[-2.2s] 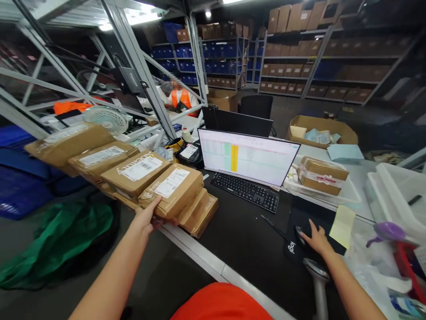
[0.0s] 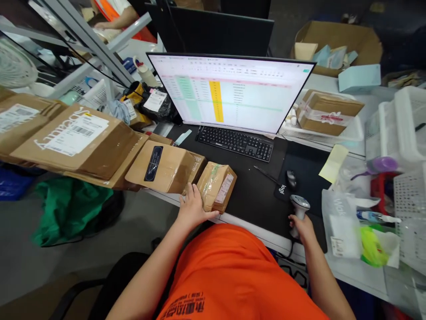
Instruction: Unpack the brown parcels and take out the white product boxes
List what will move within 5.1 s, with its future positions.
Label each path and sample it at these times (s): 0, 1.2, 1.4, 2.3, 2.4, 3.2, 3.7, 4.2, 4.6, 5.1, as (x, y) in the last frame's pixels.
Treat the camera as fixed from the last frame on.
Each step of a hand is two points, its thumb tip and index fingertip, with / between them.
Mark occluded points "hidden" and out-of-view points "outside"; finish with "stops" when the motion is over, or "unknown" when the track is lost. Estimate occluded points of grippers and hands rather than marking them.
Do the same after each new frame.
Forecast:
small brown parcel with clear and green tape: (216, 187) (241, 203) (240, 206) (232, 199) (233, 198) (227, 198) (221, 199) (232, 198) (233, 201) (232, 197)
slim black utility knife: (266, 175) (266, 175) (266, 175) (266, 175) (266, 175) (236, 179) (232, 198) (245, 191) (254, 186) (257, 186)
left hand: (215, 212)/(195, 185) (220, 208)/(239, 186) (223, 205)/(245, 192) (220, 206)/(227, 198) (220, 206)/(226, 199) (219, 208)/(224, 202) (219, 208)/(221, 205) (225, 203)/(227, 202) (227, 204)/(241, 199) (237, 207)/(244, 200)

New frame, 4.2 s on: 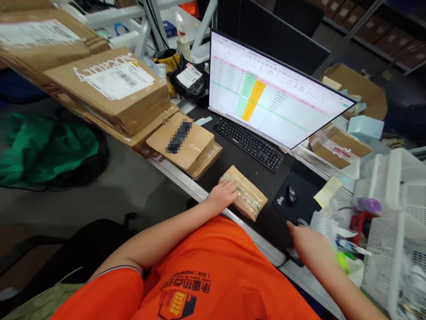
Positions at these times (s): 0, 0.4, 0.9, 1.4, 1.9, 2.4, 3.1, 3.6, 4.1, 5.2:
small brown parcel with clear and green tape: (244, 193) (242, 196) (242, 192) (242, 196) (242, 202) (241, 207) (232, 186) (247, 185) (253, 192) (254, 193)
white product box: hidden hidden hidden (242, 195) hidden hidden (228, 181) (247, 182) (249, 190) (248, 195)
slim black utility knife: (254, 190) (262, 188) (266, 189) (269, 190) (278, 196) (260, 224) (289, 206) (254, 214) (265, 218) (278, 221)
left hand: (235, 195)/(236, 195) (236, 197)/(250, 197) (243, 203)/(251, 198) (238, 212)/(234, 216) (247, 202)/(256, 190) (246, 210)/(249, 198) (231, 171)/(230, 157) (240, 176)/(232, 160) (239, 189)/(236, 169) (246, 208)/(237, 175)
right hand: (293, 230)/(286, 222) (252, 194)/(256, 184) (255, 195)/(257, 192) (258, 192)/(261, 193) (276, 198)/(268, 197) (270, 228)/(267, 219) (287, 212)/(286, 202) (263, 223)/(260, 213) (276, 224)/(271, 215) (250, 208)/(264, 191)

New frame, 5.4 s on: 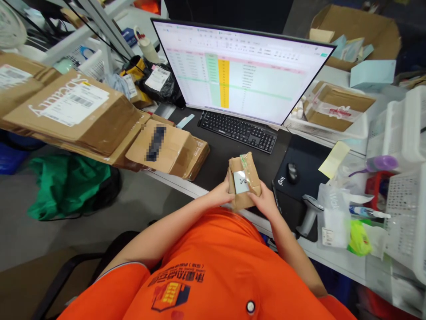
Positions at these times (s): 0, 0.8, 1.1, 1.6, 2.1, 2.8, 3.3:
small brown parcel with clear and green tape: (244, 180) (258, 182) (249, 184) (229, 196) (235, 198) (237, 177) (238, 166)
white product box: (241, 181) (256, 183) (249, 184) (244, 184) (269, 184) (263, 189) (266, 190)
grey barcode scanner: (311, 212) (311, 212) (311, 212) (311, 212) (313, 211) (317, 209) (332, 210)
left hand: (236, 196)/(237, 174) (246, 171)/(247, 166) (234, 156)/(232, 151) (210, 170)/(210, 168) (220, 183)/(222, 150) (257, 186)/(241, 152) (260, 189)/(246, 153)
right hand: (249, 193)/(253, 179) (260, 193)/(267, 201) (252, 198)/(265, 189) (255, 196)/(260, 167) (304, 186)/(296, 173) (306, 201)/(303, 207) (319, 204)/(306, 201)

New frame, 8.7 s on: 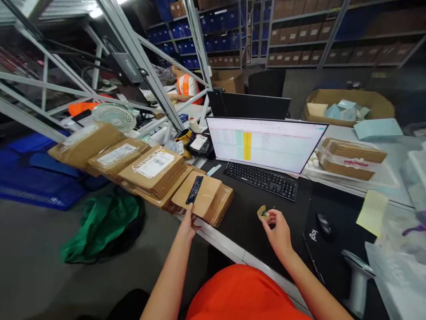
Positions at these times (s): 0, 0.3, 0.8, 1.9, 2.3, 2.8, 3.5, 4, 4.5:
brown parcel with black label: (198, 194) (196, 199) (231, 234) (260, 233) (264, 233) (259, 228) (261, 228) (260, 227) (257, 228)
slim black utility knife: (313, 258) (313, 258) (313, 258) hidden hidden (266, 220) (284, 257) (291, 224) (283, 228)
strip of brown packing tape: (262, 212) (255, 201) (258, 198) (295, 229) (297, 243) stops
left hand: (194, 205)/(196, 207) (196, 211)/(191, 207) (213, 251)/(222, 231) (248, 241)/(245, 225) (254, 238)/(244, 224) (249, 229)/(236, 220) (245, 224)/(236, 214) (253, 246)/(268, 235) (250, 244)/(256, 240)
right hand: (264, 217)/(268, 214) (263, 206)/(264, 203) (259, 241)/(250, 221) (294, 239)/(301, 235) (318, 262)/(316, 255) (271, 227)/(267, 219) (297, 275)/(287, 259) (276, 234)/(288, 220) (272, 232)/(278, 222)

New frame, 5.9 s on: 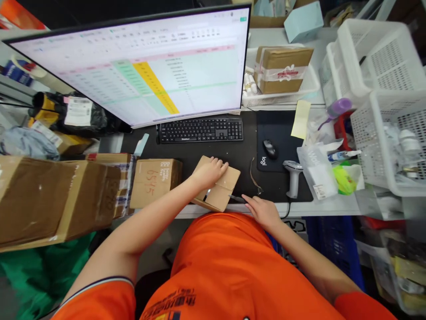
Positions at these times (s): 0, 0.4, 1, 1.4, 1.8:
brown parcel with black label: (217, 184) (213, 191) (215, 198) stops
slim black utility knife: (238, 199) (260, 178) (208, 199) (204, 195) (202, 191)
left hand: (213, 178)/(227, 164) (207, 188)/(222, 172) (214, 189)/(217, 174) (211, 188)/(214, 177) (212, 179)/(217, 177)
right hand: (248, 204)/(244, 195) (267, 186)/(265, 178) (218, 205)/(213, 196) (213, 202)/(210, 192) (209, 198)/(207, 188)

